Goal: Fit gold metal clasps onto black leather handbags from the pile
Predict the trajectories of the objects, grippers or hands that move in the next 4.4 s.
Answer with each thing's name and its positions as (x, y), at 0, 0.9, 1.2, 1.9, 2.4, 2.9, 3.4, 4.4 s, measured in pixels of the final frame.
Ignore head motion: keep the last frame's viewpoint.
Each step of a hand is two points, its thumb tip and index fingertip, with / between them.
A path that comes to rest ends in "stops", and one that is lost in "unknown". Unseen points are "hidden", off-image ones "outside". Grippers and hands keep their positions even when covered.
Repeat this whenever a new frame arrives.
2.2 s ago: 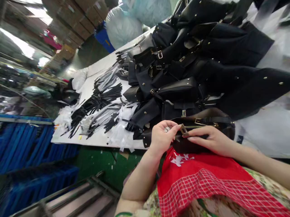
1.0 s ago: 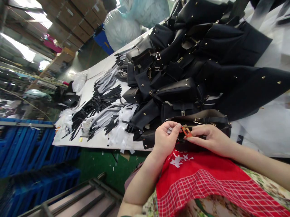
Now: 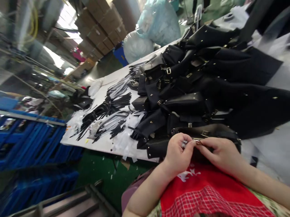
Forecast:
left hand: (195, 141)/(193, 145) (189, 140)/(193, 134) (190, 150)/(195, 144) (196, 151)/(198, 150) (194, 152)/(195, 146) (194, 145)/(195, 145) (195, 150)/(193, 152) (190, 137)/(192, 140)
right hand: (198, 145)/(198, 149) (200, 149)/(207, 158) (202, 153)/(205, 160) (205, 159)/(201, 160) (195, 152)/(196, 153) (199, 153)/(197, 152) (195, 149)/(194, 151) (198, 148)/(202, 154)

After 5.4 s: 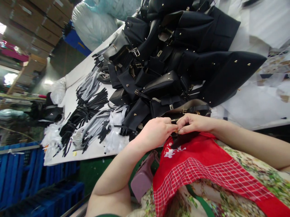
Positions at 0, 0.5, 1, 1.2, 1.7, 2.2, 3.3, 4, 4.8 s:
left hand: (175, 131)/(176, 131) (175, 137)/(174, 139) (174, 130)/(175, 132) (175, 136)/(175, 137) (179, 140)/(176, 142) (167, 122)/(164, 127) (161, 122)/(165, 125) (165, 131)/(167, 135) (128, 129)/(129, 130)
right hand: (180, 135)/(182, 136) (183, 139)/(182, 140) (182, 138)/(180, 140) (181, 139)/(180, 141) (181, 142)/(177, 143) (183, 137)/(180, 138) (180, 135)/(178, 137) (180, 142)/(180, 143) (177, 146)/(177, 148)

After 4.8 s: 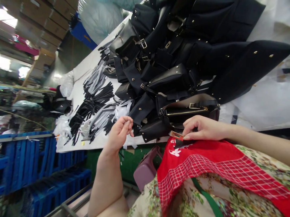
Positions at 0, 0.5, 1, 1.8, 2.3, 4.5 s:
left hand: (135, 121)/(136, 122) (164, 128)/(169, 132) (176, 135)/(168, 142) (168, 127)/(170, 129) (184, 141)/(181, 142) unknown
right hand: (184, 141)/(184, 142) (184, 140)/(183, 142) (185, 143)/(184, 144) (185, 143)/(185, 144) (184, 146)/(186, 147) (153, 55)/(155, 49)

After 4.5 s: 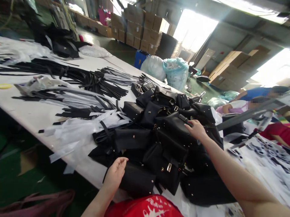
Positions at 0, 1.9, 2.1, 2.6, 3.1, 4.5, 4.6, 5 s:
black leather handbag with gold studs: (174, 131) (187, 135) (180, 149) (181, 156) (189, 134) (189, 116) stops
black leather handbag with gold studs: hidden hidden hidden hidden hidden (201, 154) (197, 165) (172, 181)
right hand: (186, 124)/(188, 123) (203, 141)/(200, 138) (197, 158)/(193, 154) (197, 167)/(192, 160) (208, 144)/(205, 141) (213, 168)/(216, 151) (212, 186)/(211, 165) (179, 212)/(178, 198)

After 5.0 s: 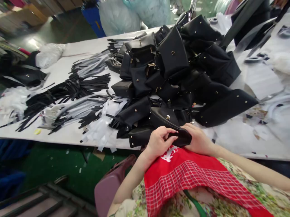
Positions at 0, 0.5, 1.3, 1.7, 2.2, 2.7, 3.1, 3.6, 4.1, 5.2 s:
black leather handbag with gold studs: (170, 126) (172, 124) (171, 123) (173, 122) (175, 123) (177, 124) (176, 124) (177, 123) (177, 124) (174, 126)
left hand: (175, 136)/(175, 134) (178, 132)/(177, 135) (176, 131)/(176, 134) (166, 133)/(165, 134) (149, 123)/(152, 122) (153, 115)/(153, 116) (154, 116)/(153, 117) (153, 114)/(153, 118) (155, 110)/(154, 112) (169, 117)/(165, 118)
right hand: (183, 141)/(178, 134) (183, 140)/(179, 132) (181, 140)/(177, 131) (183, 137)/(182, 129) (186, 137)/(183, 130) (188, 139)/(185, 131) (188, 138)/(185, 130) (190, 138)/(186, 130) (189, 139)/(185, 132) (187, 141)/(177, 134)

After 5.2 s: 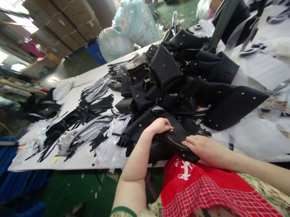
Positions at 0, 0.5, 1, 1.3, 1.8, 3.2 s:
black leather handbag with gold studs: (180, 137) (183, 139) (180, 139) (180, 130) (175, 135) (181, 133)
left hand: (173, 128)/(170, 129) (170, 128)/(167, 131) (163, 128)/(160, 130) (157, 132)/(159, 129) (156, 143)/(157, 145) (183, 152)/(182, 156)
right hand: (198, 153)/(185, 147) (201, 150)/(191, 140) (187, 124)/(189, 126) (185, 113)/(186, 116) (185, 135)/(176, 131) (186, 146)/(181, 142)

